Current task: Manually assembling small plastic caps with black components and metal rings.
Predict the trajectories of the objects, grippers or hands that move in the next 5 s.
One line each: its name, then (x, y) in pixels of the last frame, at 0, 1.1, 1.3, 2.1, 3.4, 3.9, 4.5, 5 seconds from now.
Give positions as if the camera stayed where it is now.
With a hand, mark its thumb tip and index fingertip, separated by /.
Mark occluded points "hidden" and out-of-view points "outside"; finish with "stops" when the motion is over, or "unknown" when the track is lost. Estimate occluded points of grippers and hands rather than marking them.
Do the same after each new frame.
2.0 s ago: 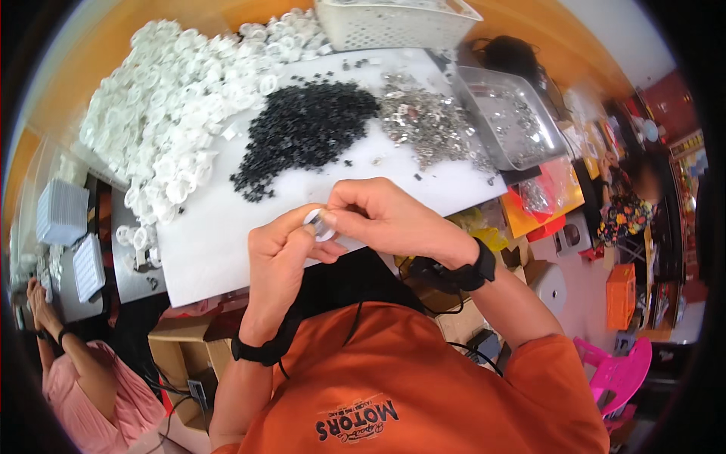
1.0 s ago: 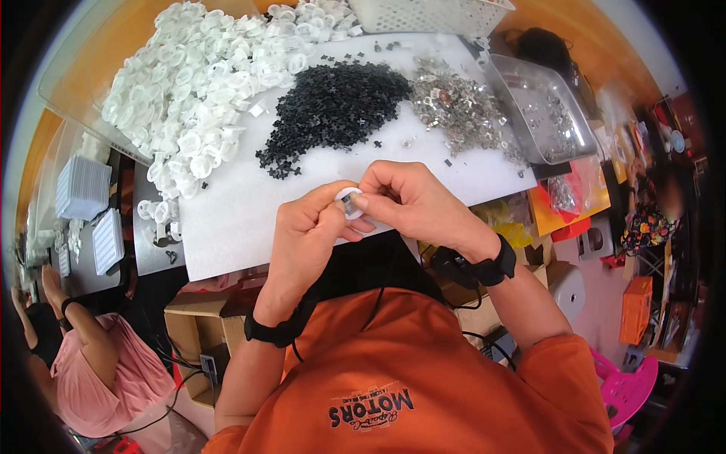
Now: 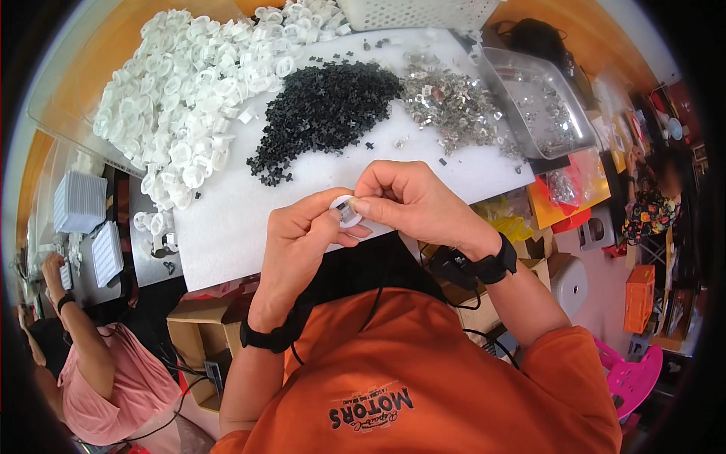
white plastic cap with black and metal insert: (346, 211) (348, 212) (345, 212) (350, 204) (334, 191) (328, 192) (343, 203) (347, 203)
left hand: (335, 210)/(358, 197) (338, 209)/(358, 200) (342, 204)/(357, 200) (334, 206)/(351, 186) (332, 198)/(344, 180) (326, 200)/(340, 182) (333, 201)/(353, 188) (337, 198)/(353, 188)
right hand: (357, 206)/(363, 209) (358, 210)/(367, 211) (357, 208)/(366, 210) (364, 195)/(370, 198) (348, 193)/(352, 193) (343, 195)/(350, 190) (354, 195)/(366, 201) (355, 193)/(365, 203)

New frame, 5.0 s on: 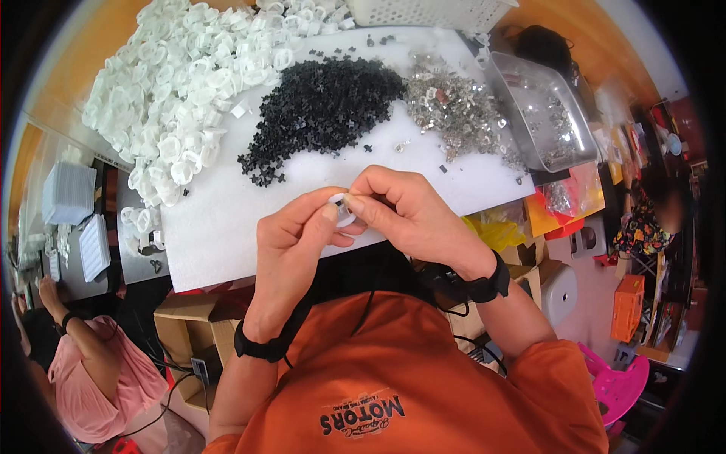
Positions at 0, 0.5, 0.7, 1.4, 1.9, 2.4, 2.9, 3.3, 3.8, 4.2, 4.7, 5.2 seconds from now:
white plastic cap with black and metal insert: (341, 210) (384, 196) outside hidden hidden hidden hidden hidden hidden hidden hidden hidden
white plastic cap: (238, 111) (238, 111) (238, 111) (238, 111) (238, 111) (234, 113) (304, 177) (326, 186) (331, 205) (332, 196) (329, 193) (326, 194)
small metal clip: (399, 148) (399, 148) (399, 148) (399, 148) hidden hidden hidden hidden hidden (397, 145) (398, 149) (389, 170)
left hand: (331, 204)/(348, 194) (348, 215)/(346, 182) (351, 215)/(353, 190) (353, 218)/(361, 198) (359, 215)/(370, 207) (355, 211)/(369, 205) (287, 184)/(324, 181) (304, 193)/(330, 174) (318, 210)/(335, 184) (325, 206)/(336, 178) (314, 199)/(332, 176) (308, 196)/(330, 176)
right hand: (350, 200)/(360, 210) (390, 165)/(406, 169) outside (422, 139)/(414, 133) (303, 131)/(295, 114) (262, 107)/(269, 105) (342, 200)/(315, 180) (342, 190)/(346, 193) (399, 160)/(395, 158) (409, 145)/(418, 144) (412, 145)/(420, 148) (404, 167)/(405, 166)

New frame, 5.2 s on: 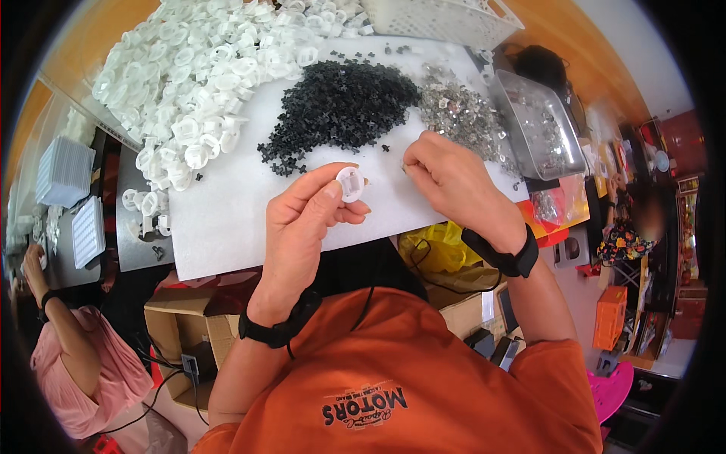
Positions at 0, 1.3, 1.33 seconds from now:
small metal clip: (404, 168) (349, 190) (350, 189)
right hand: (417, 166)/(418, 166) (381, 213)/(366, 197) (381, 213)/(366, 196)

